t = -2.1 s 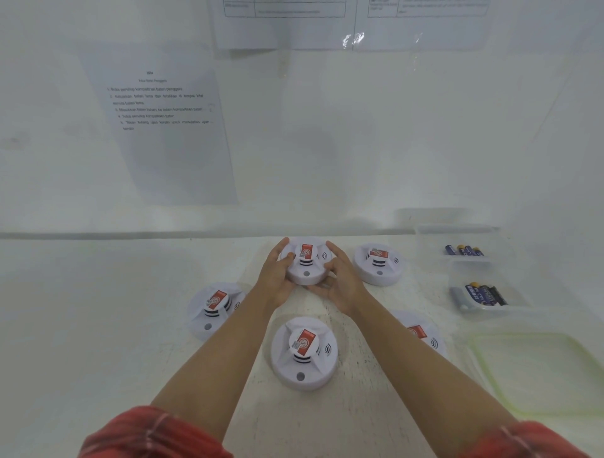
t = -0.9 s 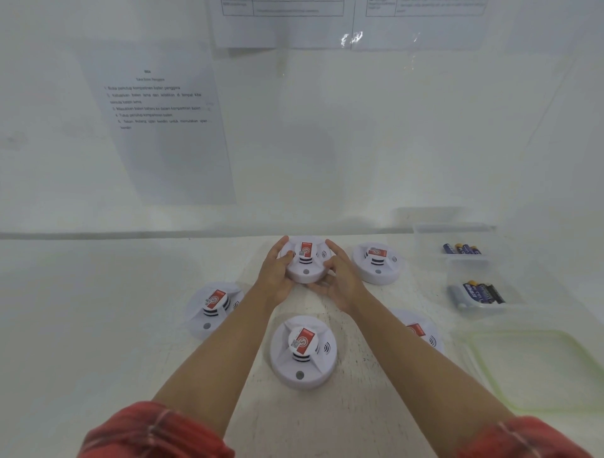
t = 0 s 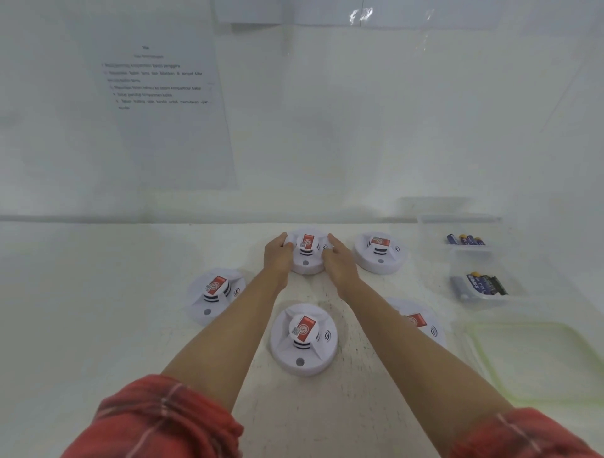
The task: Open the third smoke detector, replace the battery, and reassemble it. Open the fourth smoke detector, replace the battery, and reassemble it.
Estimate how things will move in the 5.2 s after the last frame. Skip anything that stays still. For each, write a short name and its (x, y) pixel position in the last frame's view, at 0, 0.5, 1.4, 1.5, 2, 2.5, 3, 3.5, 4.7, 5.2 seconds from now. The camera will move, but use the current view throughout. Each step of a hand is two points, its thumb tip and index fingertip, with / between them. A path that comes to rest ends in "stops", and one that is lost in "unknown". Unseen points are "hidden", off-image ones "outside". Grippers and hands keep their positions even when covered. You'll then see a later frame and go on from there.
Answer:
white round smoke detector: (304, 338) (304, 338) (304, 338) (304, 339) (318, 332) (473, 268) (554, 270) (515, 268) (505, 338) (509, 249)
white oblong mounting plate: hidden hidden hidden hidden hidden (480, 265) (560, 267) (523, 264) (545, 371) (545, 371)
dark blue and red battery: hidden hidden hidden hidden hidden hidden hidden hidden (595, 377) (575, 260)
black AA battery: hidden hidden hidden hidden hidden hidden hidden hidden (520, 341) (521, 252)
left hand: (288, 247)/(284, 236) (288, 247)/(284, 234) (275, 297)/(283, 294) (278, 306)/(285, 302) (323, 313)/(304, 295) (441, 227)/(479, 246) (533, 235)/(563, 244) (489, 235)/(532, 246) (477, 302)/(509, 304) (484, 219)/(519, 231)
right hand: (328, 252)/(330, 234) (327, 253)/(331, 238) (339, 315)/(338, 294) (336, 326)/(335, 304) (346, 330)/(345, 306) (480, 281)/(492, 222) (555, 297)/(540, 235) (520, 293)/(506, 241) (552, 343)/(534, 314) (516, 258)/(500, 228)

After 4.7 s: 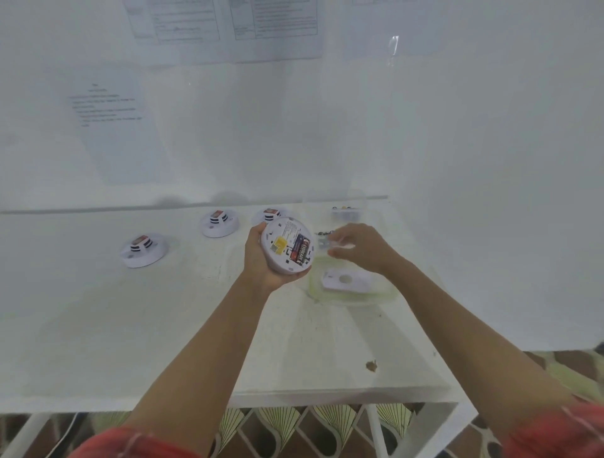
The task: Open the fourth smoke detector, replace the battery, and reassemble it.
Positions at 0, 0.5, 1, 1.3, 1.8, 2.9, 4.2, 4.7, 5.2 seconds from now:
white round smoke detector: (288, 246) (318, 200) (319, 195) (323, 197) (314, 197) (323, 197) (327, 196) (322, 196) (319, 197)
dark blue and red battery: (297, 247) (329, 199) (332, 192) (335, 195) (357, 227) (369, 230) stops
black AA battery: (304, 250) (333, 202) (330, 202) (328, 201) (325, 201) (334, 202) (340, 195) (352, 215) (364, 234)
left hand: (271, 224)/(297, 227) (306, 181)/(330, 188) (309, 178)/(332, 184) (314, 179)/(336, 185) (303, 181)/(324, 184) (315, 180)/(333, 186) (317, 179)/(338, 183) (312, 180)/(329, 184) (308, 182)/(326, 185)
right hand: (328, 252)/(328, 238) (325, 205)/(325, 189) (329, 199)/(328, 196) (329, 208)/(331, 195) (356, 241)/(360, 235) (332, 207)/(333, 203) (338, 199)/(343, 185) (366, 235)/(364, 226) (359, 195)/(350, 196)

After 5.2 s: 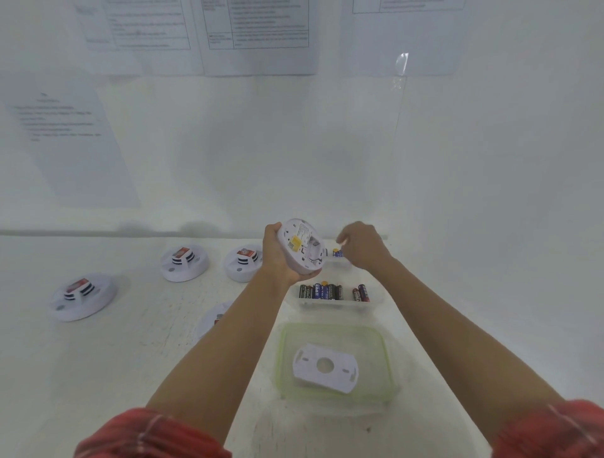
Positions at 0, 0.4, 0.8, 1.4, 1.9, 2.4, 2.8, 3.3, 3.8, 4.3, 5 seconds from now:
white round smoke detector: (301, 246) (294, 238) (281, 226) (281, 228) (277, 227) (277, 240) (268, 263) (273, 277) (276, 227) (283, 217) (280, 218)
blue and yellow battery: hidden hidden (325, 254) (326, 255) (315, 232) (287, 246) (279, 270) (282, 282) (285, 228) (291, 216) (288, 218)
left hand: (287, 226)/(311, 231) (274, 215)/(304, 221) (264, 206)/(286, 209) (265, 211)/(287, 213) (261, 210)/(283, 211) (259, 220)/(289, 223) (248, 241)/(282, 245) (256, 254)/(283, 261) (259, 209)/(285, 209) (267, 202)/(290, 201) (264, 203)/(287, 202)
right hand: (352, 243)/(341, 242) (327, 230)/(308, 225) (329, 254)/(323, 242) (333, 249)/(326, 246) (313, 243)/(315, 227) (283, 260)/(284, 243) (275, 284)/(277, 259) (280, 290)/(283, 277) (335, 235)/(330, 227) (333, 253)/(336, 244) (320, 257)/(325, 257)

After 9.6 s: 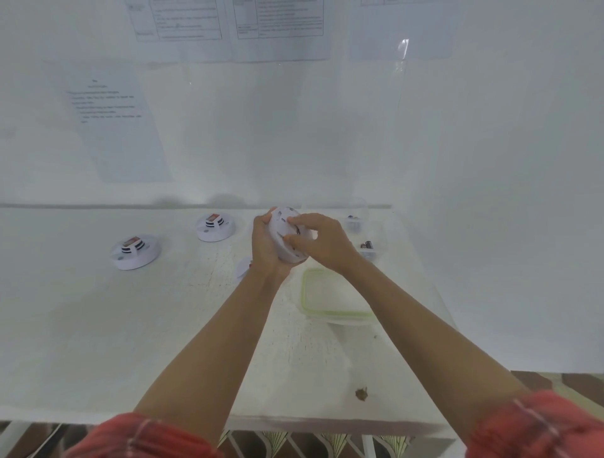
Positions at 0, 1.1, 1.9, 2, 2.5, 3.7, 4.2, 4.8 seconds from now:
white round smoke detector: (289, 235) (166, 257) (177, 258) (178, 258) stops
left hand: (279, 211)/(293, 211) (162, 254)/(174, 245) (171, 255)/(186, 244) (172, 254)/(186, 244) (173, 254)/(186, 244) (174, 252)/(181, 240) (176, 256)/(182, 241) (174, 259)/(182, 242)
right hand: (286, 237)/(286, 217) (164, 272)/(190, 238) (177, 266)/(199, 241) (177, 265)/(199, 240) (177, 264)/(198, 242) (193, 266)/(204, 244) stops

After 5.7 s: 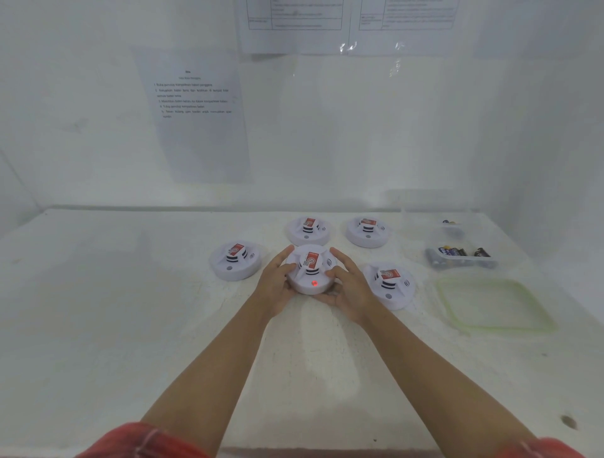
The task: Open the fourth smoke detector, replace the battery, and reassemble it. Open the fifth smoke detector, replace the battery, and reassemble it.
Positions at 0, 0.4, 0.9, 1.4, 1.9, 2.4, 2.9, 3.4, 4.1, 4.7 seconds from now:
white round smoke detector: (311, 268) (312, 270) (311, 272) (311, 279) stops
white round smoke detector: (236, 260) (236, 260) (236, 260) (236, 260) (236, 260) (238, 260) (240, 252) (324, 193) (455, 198) (444, 219)
white oblong mounting plate: hidden hidden hidden hidden hidden hidden hidden hidden (462, 196) (480, 223)
left hand: (296, 265)/(294, 248) (297, 267)/(296, 247) (296, 269)/(294, 251) (291, 269)/(289, 254) (274, 263)/(279, 246) (218, 249)/(218, 237) (231, 239)/(238, 235) (329, 166)/(332, 177) (442, 175)/(466, 182) (429, 196)/(456, 204)
right hand: (324, 273)/(326, 249) (325, 274)/(326, 251) (324, 276)/(325, 253) (322, 277)/(327, 259) (321, 257)/(321, 245) (255, 252)/(245, 245) (256, 242)/(260, 233) (340, 193)/(338, 177) (463, 207)/(452, 182) (478, 238)/(455, 208)

